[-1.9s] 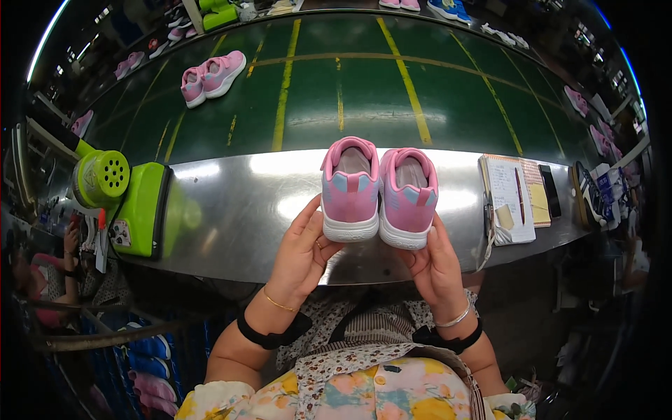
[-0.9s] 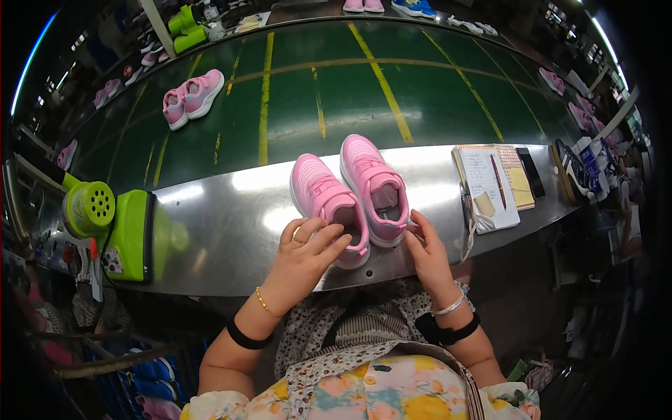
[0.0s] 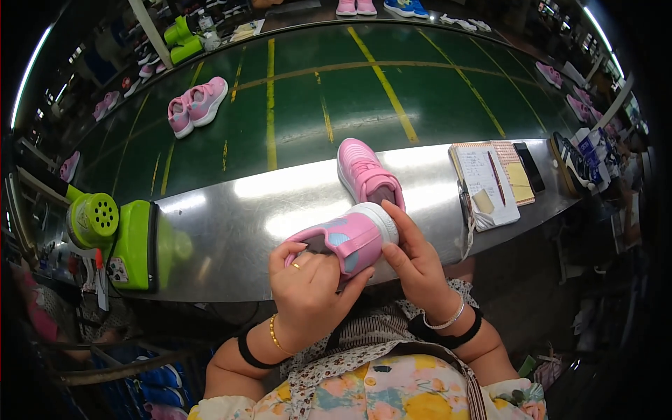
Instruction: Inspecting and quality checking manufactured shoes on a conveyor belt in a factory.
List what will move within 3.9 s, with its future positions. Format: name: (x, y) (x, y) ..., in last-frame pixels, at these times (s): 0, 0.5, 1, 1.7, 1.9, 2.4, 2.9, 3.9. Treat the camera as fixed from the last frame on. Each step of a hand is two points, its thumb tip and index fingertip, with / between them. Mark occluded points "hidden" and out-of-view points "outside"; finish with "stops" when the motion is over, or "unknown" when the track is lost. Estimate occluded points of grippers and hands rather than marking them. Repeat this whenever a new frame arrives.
pink sneaker (first pair, left shoe): (341, 239) (337, 255) (357, 257) (355, 221) (367, 208) (367, 218) stops
left hand: (364, 269)/(342, 270) (373, 279)/(360, 285) (370, 284)/(350, 286) (364, 253)/(344, 247) (374, 236)/(355, 235) (376, 248)/(359, 246) stops
right hand: (383, 247)/(384, 204) (380, 236)/(371, 218) (394, 218)/(383, 229) (431, 228)/(422, 221) (490, 203)/(486, 204) (508, 191)/(508, 188) stops

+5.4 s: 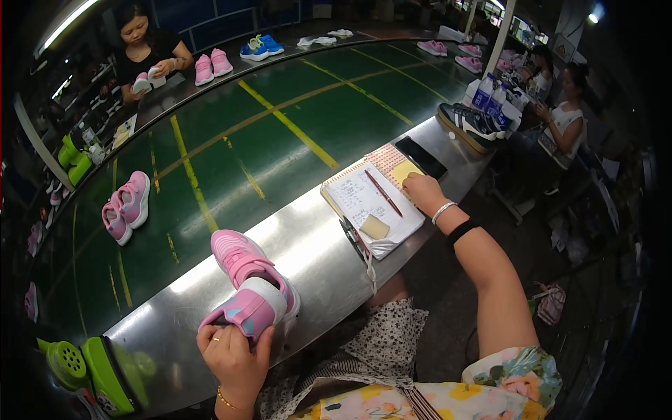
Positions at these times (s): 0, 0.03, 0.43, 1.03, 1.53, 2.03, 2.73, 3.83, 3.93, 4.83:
pink sneaker (first pair, left shoe): (248, 309) (248, 309) (248, 309) (248, 309) (248, 308) (248, 308) (250, 306) (236, 329) (229, 333) (199, 330)
left hand: (268, 332)/(248, 334) (268, 332)/(248, 334) (269, 332)/(248, 334) (269, 331)/(248, 336) (269, 332)/(249, 334) (269, 330)/(248, 334) (273, 327)/(252, 333) (257, 358)/(231, 346) (254, 363)/(228, 351) (220, 357)/(212, 349)
right hand: (406, 188)/(407, 189) (406, 188)/(407, 189) (410, 189)/(410, 189) (407, 182)/(404, 178) (408, 192)/(407, 188) (408, 189)/(410, 190) (411, 186)/(412, 187) (291, 341)/(284, 334) (287, 348)/(282, 343) (269, 299)/(254, 278)

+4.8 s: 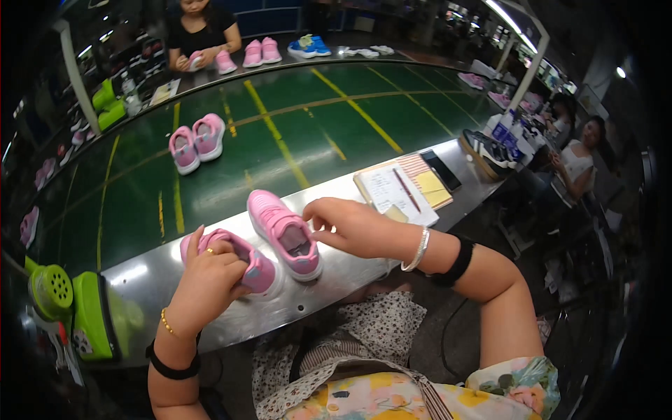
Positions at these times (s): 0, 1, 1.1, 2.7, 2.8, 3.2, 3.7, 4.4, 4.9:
pink sneaker (first pair, left shoe): (237, 260) (438, 241) (501, 240) hidden hidden hidden hidden hidden hidden
pink sneaker (first pair, right shoe): (285, 233) (412, 170) (479, 171) hidden hidden hidden hidden hidden hidden
pink sneaker (second pair, left shoe): (184, 149) (184, 149) (184, 149) (184, 149) (184, 149) (184, 149) (196, 138) (213, 233) (222, 269)
pink sneaker (second pair, right shoe): (209, 136) (209, 136) (209, 136) (209, 136) (209, 136) (209, 136) (222, 128) (254, 224) (265, 257)
left hand: (248, 290)/(244, 280) (212, 234)/(202, 218) (211, 237)/(200, 221) (229, 264)/(206, 237) (228, 266)/(205, 237) (207, 244)/(196, 232) (220, 153)/(211, 136) (240, 265)/(231, 249) (228, 293)/(215, 270)
right hand: (314, 240)/(305, 221) (426, 235)/(413, 207) (512, 224)/(494, 207) (460, 239)/(461, 218) (422, 241)/(419, 221) (318, 246)/(325, 228) (314, 259)/(322, 239) (301, 253)/(310, 232) (284, 273)/(289, 252)

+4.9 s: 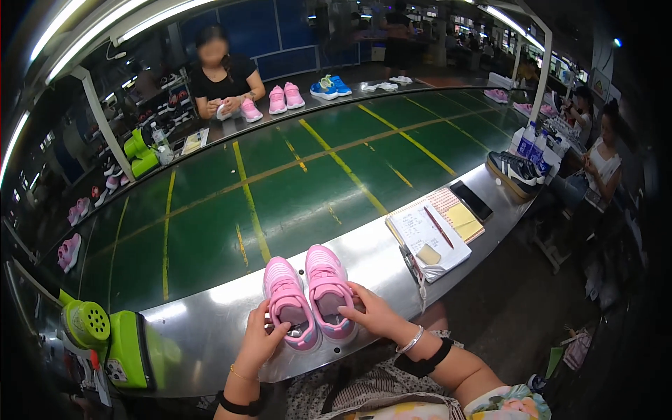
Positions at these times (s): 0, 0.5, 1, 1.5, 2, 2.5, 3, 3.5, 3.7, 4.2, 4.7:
pink sneaker (second pair, left shoe): (289, 302) (281, 310) (279, 311) (276, 303) (276, 302) (264, 312) (233, 301) (233, 301) (233, 301) (233, 301) (242, 315)
pink sneaker (second pair, right shoe): (330, 291) (341, 295) (337, 294) (333, 287) (334, 287) (336, 293) (304, 329) (308, 330) (312, 328) (330, 300) (328, 306)
left hand: (288, 325)/(275, 304) (274, 331)/(277, 312) (270, 332)/(275, 311) (287, 349)/(264, 311) (288, 352)/(268, 319) (251, 329)/(249, 310) (270, 303)/(250, 278) (256, 318)/(259, 296) (253, 318)/(260, 296) (234, 326)/(216, 314) (272, 357)/(267, 344)
right hand: (342, 306)/(345, 287) (368, 306)/(351, 300) (364, 311)/(347, 303) (351, 330)/(355, 288) (349, 333)/(356, 290) (357, 324)/(358, 291) (348, 349)/(337, 322) (354, 336)/(341, 317) (356, 332)/(343, 317) (348, 322)/(348, 293) (358, 306)/(365, 286)

